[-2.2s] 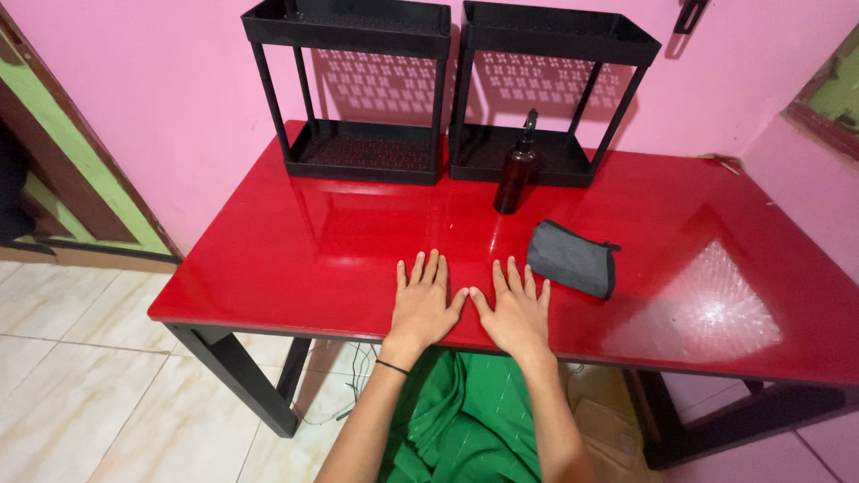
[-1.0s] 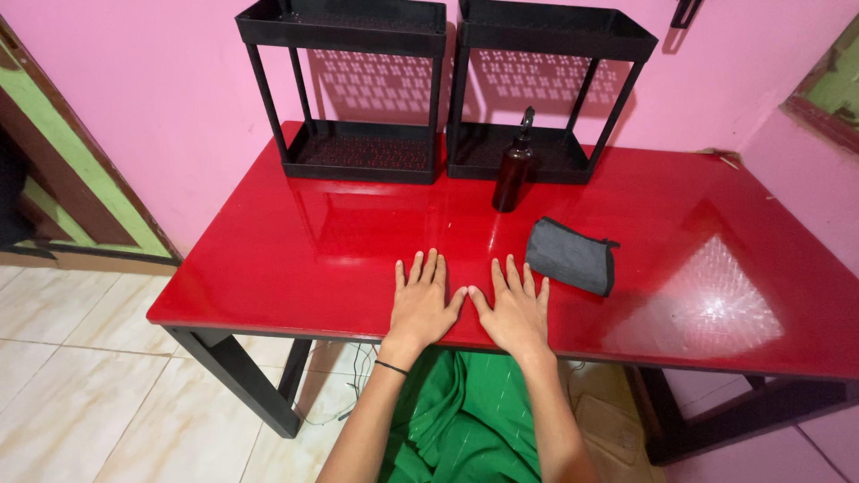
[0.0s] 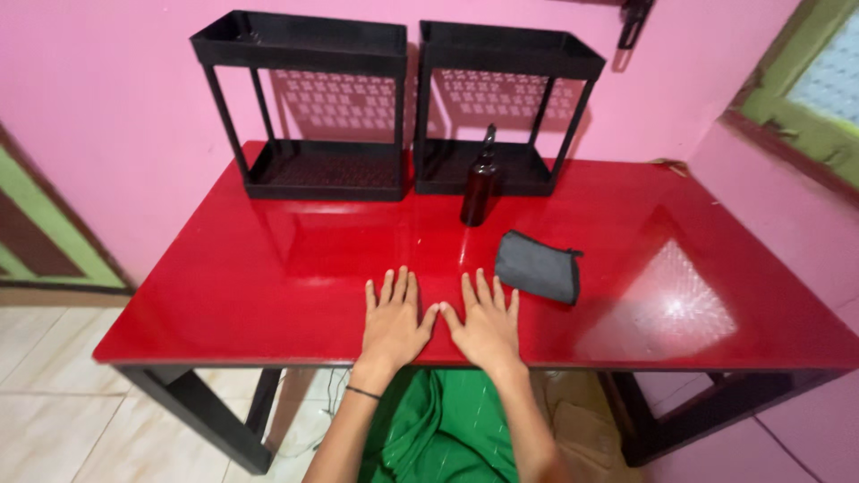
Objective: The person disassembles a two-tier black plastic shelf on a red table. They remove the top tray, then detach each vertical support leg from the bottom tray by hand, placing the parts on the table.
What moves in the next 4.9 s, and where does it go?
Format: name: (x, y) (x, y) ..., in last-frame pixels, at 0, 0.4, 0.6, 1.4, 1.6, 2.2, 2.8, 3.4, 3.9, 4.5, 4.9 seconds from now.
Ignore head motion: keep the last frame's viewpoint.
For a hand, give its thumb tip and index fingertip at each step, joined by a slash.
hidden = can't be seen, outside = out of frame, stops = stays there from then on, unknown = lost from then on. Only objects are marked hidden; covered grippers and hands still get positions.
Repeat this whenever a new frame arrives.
two-tier black plastic shelf: (498, 110) (498, 110) (498, 110) (498, 110) (498, 110) (498, 110) (498, 110) (497, 113) (499, 125) (493, 134) (491, 139)
dark brown spray bottle: (479, 185) (479, 185) (479, 185) (496, 157) (507, 160) (536, 172) (626, 178) stops
folded dark gray cloth: (538, 268) (538, 268) (538, 268) (538, 268) (589, 225) (601, 249) (620, 262) stops
left hand: (436, 307)/(407, 272) (433, 297)/(412, 266) (442, 271)/(424, 245) (501, 184)/(485, 164) (512, 187)/(497, 165) (541, 202)/(526, 183) (515, 198)/(511, 163) (481, 202)/(481, 180) (469, 206)/(481, 198) (479, 221)/(482, 210) (478, 231)/(484, 217)
right hand: (443, 306)/(469, 273) (441, 300)/(469, 266) (448, 285)/(467, 254) (508, 213)/(514, 204) (534, 191)/(536, 185) (545, 229)/(567, 209) (513, 222)/(508, 203) (536, 214)/(535, 204) (566, 199)/(566, 199) (600, 138)/(591, 129) (590, 146)/(593, 129)

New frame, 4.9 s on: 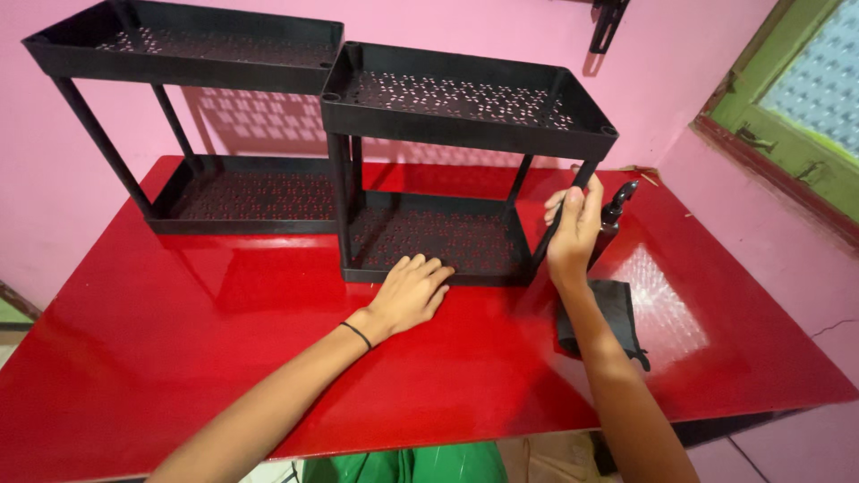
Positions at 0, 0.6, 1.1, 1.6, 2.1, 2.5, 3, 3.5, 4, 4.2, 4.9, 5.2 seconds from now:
two-tier black plastic shelf: (454, 166) (456, 171) (463, 172) (475, 172) stops
left hand: (443, 290)/(450, 271) (461, 298)/(472, 265) (585, 178)/(613, 132) (586, 164)/(623, 126) (590, 165)/(629, 118) (583, 166)/(631, 127) (581, 162)/(628, 130) (580, 169)/(626, 131) (579, 164)/(625, 129) (577, 161)/(624, 128) (580, 160)/(626, 125) (584, 162)/(620, 130)
right hand: (576, 191)/(578, 169) (594, 173)/(578, 168) (596, 173)/(585, 162) (606, 163)/(591, 171) (606, 167)/(590, 175) (604, 163)/(590, 162) (596, 165)/(587, 166) (594, 162)/(585, 164) (592, 162)/(583, 170) (593, 161)/(585, 178) (606, 158)/(587, 162) (606, 158)/(586, 167)

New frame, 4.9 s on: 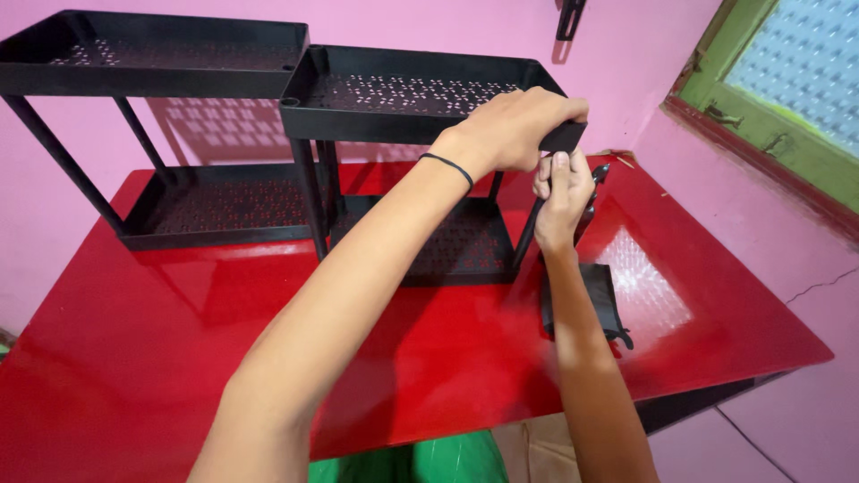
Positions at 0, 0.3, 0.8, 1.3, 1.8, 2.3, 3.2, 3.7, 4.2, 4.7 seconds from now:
left hand: (536, 156)/(576, 119) (540, 157)/(570, 124) (545, 152)/(574, 119) (532, 152)/(568, 120) (540, 157)/(576, 114) (546, 151)/(575, 113) (543, 154)/(573, 114) (540, 151)/(576, 109) (538, 137)/(571, 97) (531, 142)/(560, 48)

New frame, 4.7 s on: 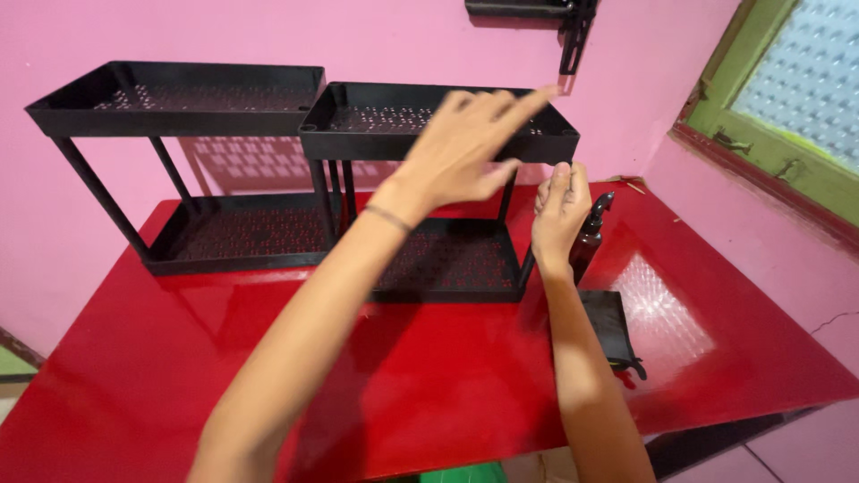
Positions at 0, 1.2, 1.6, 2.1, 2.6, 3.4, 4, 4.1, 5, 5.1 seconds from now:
left hand: (525, 167)/(547, 82) (369, 249)/(362, 240) (361, 197)/(368, 151) (355, 179)/(362, 157) (354, 175)/(359, 157) (375, 173)/(366, 167) (373, 170)/(359, 164) (372, 171)/(356, 164) (379, 173)/(355, 157) (375, 171)/(353, 155)
right hand: (562, 166)/(550, 184) (399, 179)/(396, 188) (380, 197)/(364, 207) (374, 193)/(362, 206) (366, 195)/(355, 196) (369, 190)/(360, 197) (374, 194)/(361, 178) (374, 194)/(354, 198) (382, 190)/(367, 205) (379, 186)/(366, 204)

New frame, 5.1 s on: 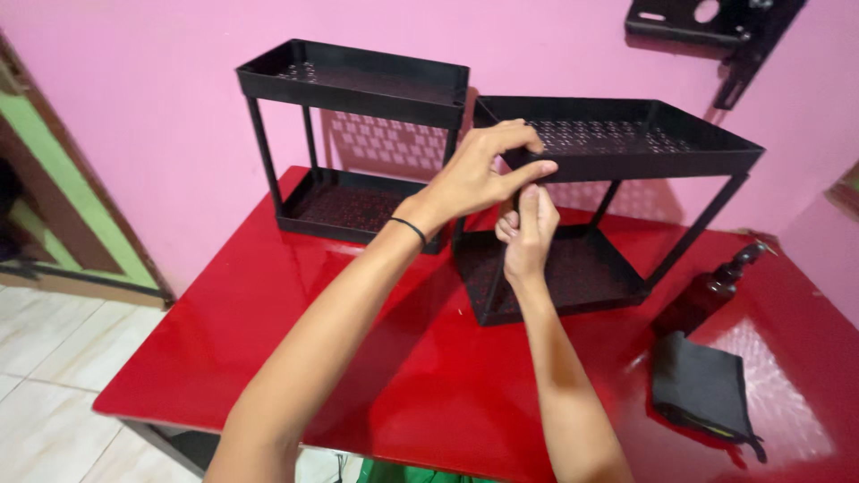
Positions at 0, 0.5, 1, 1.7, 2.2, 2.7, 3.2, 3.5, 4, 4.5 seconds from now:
right hand: (535, 185)/(516, 200) (532, 184)/(511, 165) (524, 185)/(509, 173) (532, 182)/(510, 163) (520, 176)/(507, 160) (524, 180)/(509, 163) (527, 177)/(504, 175) (527, 178)/(506, 168) (530, 176)/(509, 161) (530, 179)/(510, 158)

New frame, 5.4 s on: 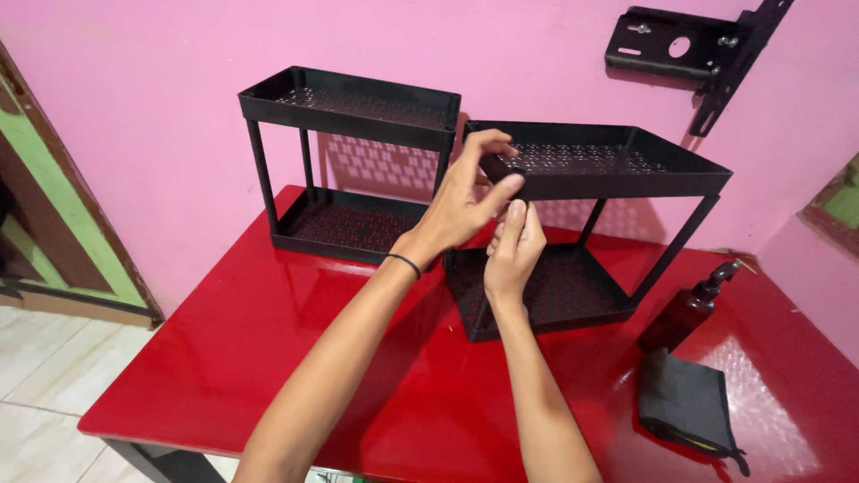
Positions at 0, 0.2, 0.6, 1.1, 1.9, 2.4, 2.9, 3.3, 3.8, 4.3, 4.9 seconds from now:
two-tier black plastic shelf: (568, 229) (569, 230) (569, 228) (578, 228) (580, 216) (577, 226) (576, 224) (581, 231) (576, 230) stops
left hand: (511, 182)/(501, 142) (473, 186)/(458, 152) (479, 226)/(454, 196) (496, 252)/(495, 240) (526, 289)/(527, 261) (560, 334)/(572, 289) (598, 242)/(599, 179) (613, 249)/(596, 201) (586, 241)/(586, 197) (571, 223)/(569, 206) (584, 230)/(575, 204)
right hand: (520, 203)/(499, 221) (498, 198)/(501, 222) (578, 219)/(577, 239) (625, 225)/(621, 231) (671, 212)/(676, 205) (667, 248)/(711, 226) (639, 260)/(699, 233) (603, 298)/(623, 276) (546, 298)/(543, 274) (577, 241)/(567, 221) (575, 238)/(557, 230)

